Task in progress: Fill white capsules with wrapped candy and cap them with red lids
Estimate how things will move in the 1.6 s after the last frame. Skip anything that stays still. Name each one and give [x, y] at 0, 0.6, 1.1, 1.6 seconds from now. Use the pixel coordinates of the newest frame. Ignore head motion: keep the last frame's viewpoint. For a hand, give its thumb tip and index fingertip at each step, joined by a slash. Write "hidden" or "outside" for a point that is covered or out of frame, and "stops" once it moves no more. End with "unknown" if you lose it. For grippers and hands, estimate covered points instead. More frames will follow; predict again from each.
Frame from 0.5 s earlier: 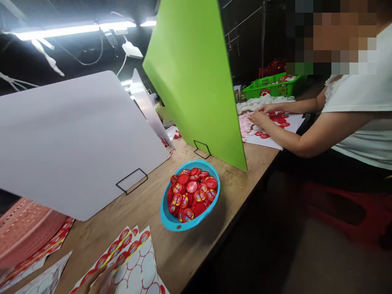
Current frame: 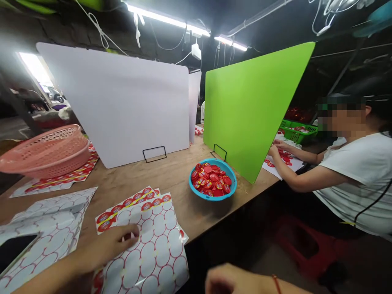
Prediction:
mostly peeled sticker sheet: hidden [132, 278] [136, 278] outside

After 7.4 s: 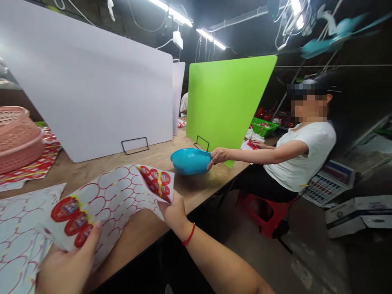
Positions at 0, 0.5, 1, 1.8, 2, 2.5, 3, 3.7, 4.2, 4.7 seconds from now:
mostly peeled sticker sheet: [113, 204] [83, 244] [57, 253] [43, 241] [56, 243] [71, 228] [80, 209] [80, 209] [76, 228] [118, 223]
sheet of red round stickers: hidden hidden [131, 219] [131, 219] [131, 219] [131, 219] [131, 219] [131, 219] [86, 252] [129, 244]
blue plastic basket: [191, 161] [181, 160] [184, 172] [195, 182] [204, 183] [231, 176] [249, 164] hidden hidden hidden
pile of red lids: hidden hidden [180, 158] [178, 157] [178, 157] [178, 157] [178, 157] [176, 162] [175, 163] [174, 165]
left hand: [98, 226]/[90, 226] [55, 239]/[55, 238] [38, 245]/[18, 226] [124, 215]/[129, 206] [128, 212]/[132, 202] [143, 178]/[142, 172] [160, 154]/[155, 149] [172, 163]/[171, 157] [145, 218]/[149, 198] [110, 252]/[110, 233]
right hand: [155, 199]/[155, 189] [182, 168]/[185, 142] [190, 179]/[192, 170] [202, 200]/[202, 202] [211, 202]/[210, 205] [228, 191]/[229, 189] [189, 175]/[192, 163] [178, 150]/[180, 148] unknown

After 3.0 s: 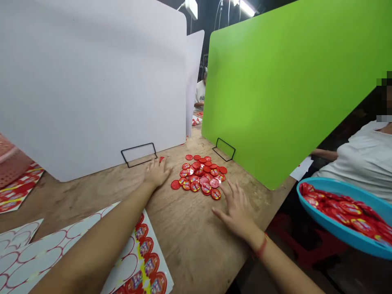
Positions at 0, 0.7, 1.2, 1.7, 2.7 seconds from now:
mostly peeled sticker sheet: [67, 257] [67, 257] [62, 282] [122, 264] hidden
sheet of red round stickers: [142, 270] [142, 270] outside outside hidden
pile of red lids: [201, 176] [196, 180] [195, 185] [194, 190] [194, 190]
left hand: [173, 167]/[166, 158] [190, 182]/[187, 171] outside/[158, 271] outside outside
right hand: [216, 206]/[220, 186] [196, 161]/[198, 156] unknown

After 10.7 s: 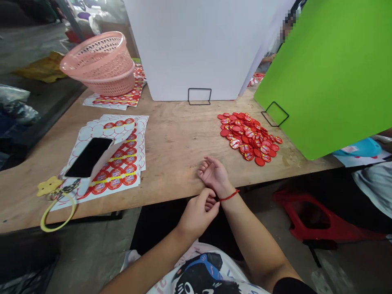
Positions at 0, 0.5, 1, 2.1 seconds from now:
left hand: [219, 204]/[219, 201] [217, 215]/[221, 212] [231, 201]/[234, 198] [219, 197]/[223, 198]
right hand: [206, 157]/[207, 158] [205, 159]/[206, 159] [202, 161]/[205, 160] [197, 158]/[200, 162]

